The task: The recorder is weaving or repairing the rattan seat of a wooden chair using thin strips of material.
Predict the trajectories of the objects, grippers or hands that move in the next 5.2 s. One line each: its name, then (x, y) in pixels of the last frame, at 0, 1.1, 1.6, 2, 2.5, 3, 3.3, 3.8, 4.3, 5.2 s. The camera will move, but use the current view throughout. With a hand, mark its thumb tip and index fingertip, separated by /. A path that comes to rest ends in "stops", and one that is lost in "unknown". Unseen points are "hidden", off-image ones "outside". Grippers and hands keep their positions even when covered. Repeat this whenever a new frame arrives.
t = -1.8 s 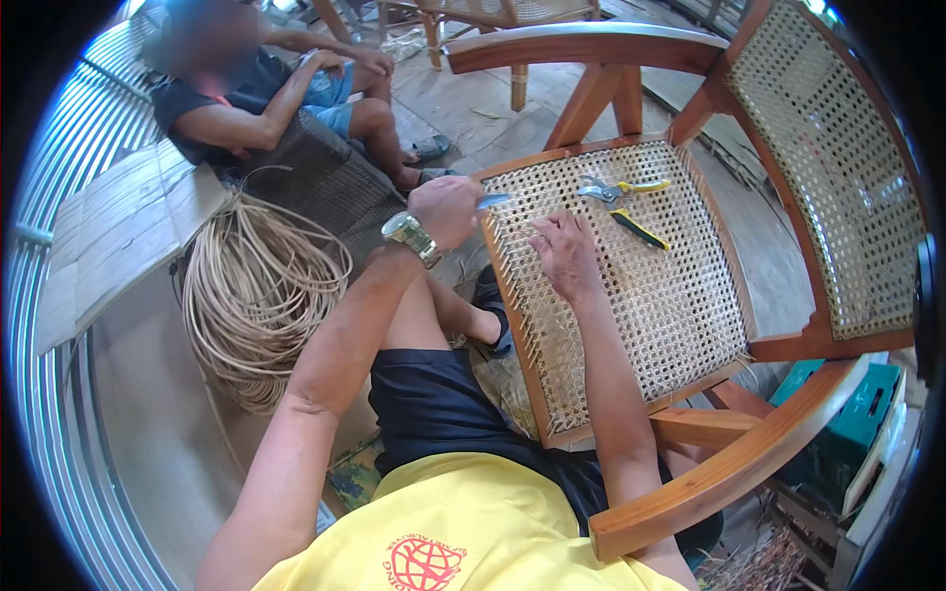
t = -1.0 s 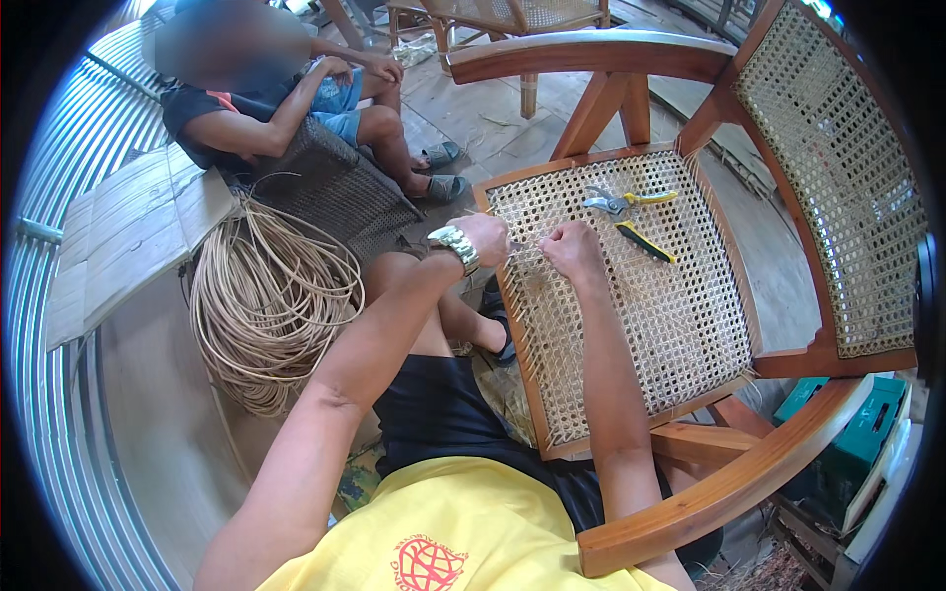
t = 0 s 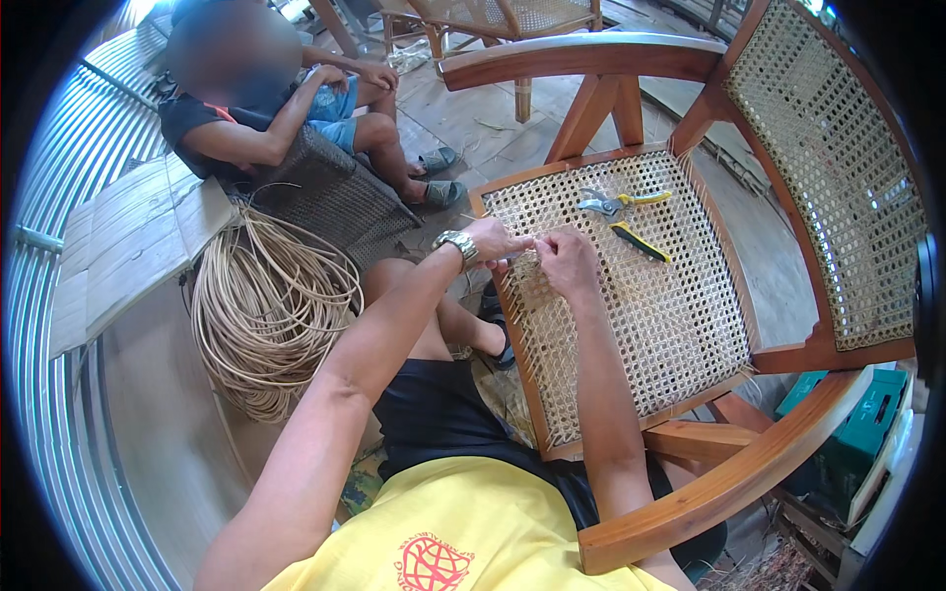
small knife: (504, 262) (513, 235) (495, 224) (473, 236) (472, 233) (470, 229) (488, 231) hidden hidden hidden
thin rattan strip: (531, 244) hidden hidden hidden hidden (496, 231) (505, 242) (520, 245) (540, 251) (498, 228)
left hand: (533, 235)/(503, 262) (513, 247)/(500, 240) (514, 244)/(485, 229) (488, 232)/(481, 236) (498, 237)/(498, 247) (462, 226)/(468, 227) (476, 232)/(478, 233) (498, 247)/(491, 244) (511, 238)/(510, 236) (435, 211)/(432, 219)
right hand: (535, 245)/(540, 246) (567, 292)/(595, 254) (632, 427)/(656, 403) (799, 546)/(814, 536) (634, 309)/(635, 283) (522, 258)/(521, 239) (514, 245)/(517, 244) (534, 249)/(539, 247) (543, 247)/(549, 247) (525, 254)/(525, 239)

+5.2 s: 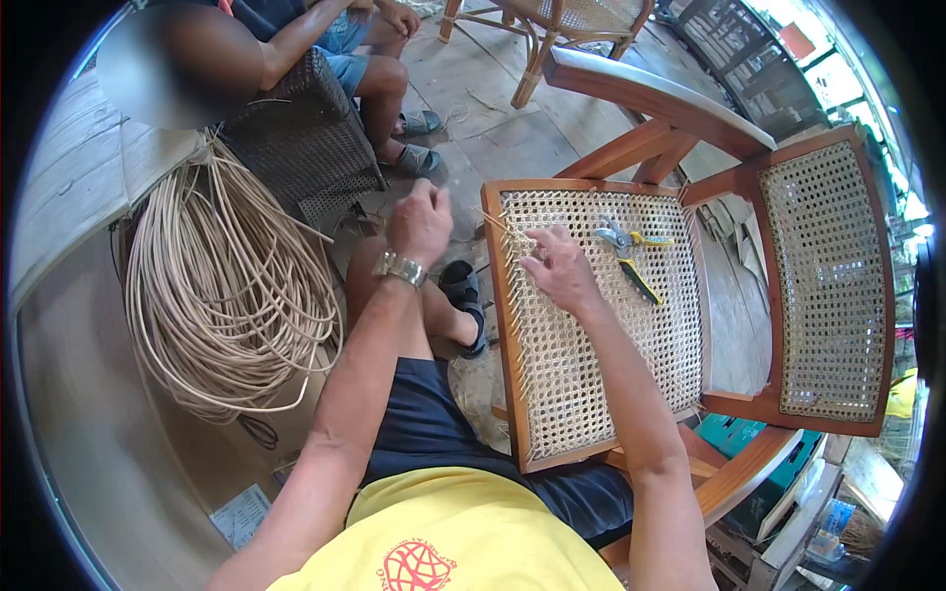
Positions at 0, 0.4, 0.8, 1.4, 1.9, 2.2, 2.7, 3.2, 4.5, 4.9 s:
small knife: hidden (499, 238) hidden hidden hidden hidden (468, 214) (465, 216) hidden hidden
thin rattan strip: (506, 228) (513, 233) (524, 245) (521, 253) (514, 245) (494, 225) hidden hidden hidden hidden
left hand: (443, 191)/(434, 199) (493, 237)/(488, 234) (505, 235)/(497, 224) (506, 245)/(492, 239) (515, 240)/(487, 239) (467, 194)/(447, 197) (495, 223)/(487, 228) (492, 215)/(485, 228) (473, 235)/(507, 251) (473, 236)/(509, 247)
right hand: (530, 263)/(531, 246) (524, 235)/(528, 234) (524, 244)/(531, 252) (529, 253)/(536, 257) (520, 257)/(527, 254) (525, 249)/(536, 255) (633, 245)/(644, 241) (688, 352)/(693, 338) (703, 334)/(709, 317) (744, 325)/(763, 295)

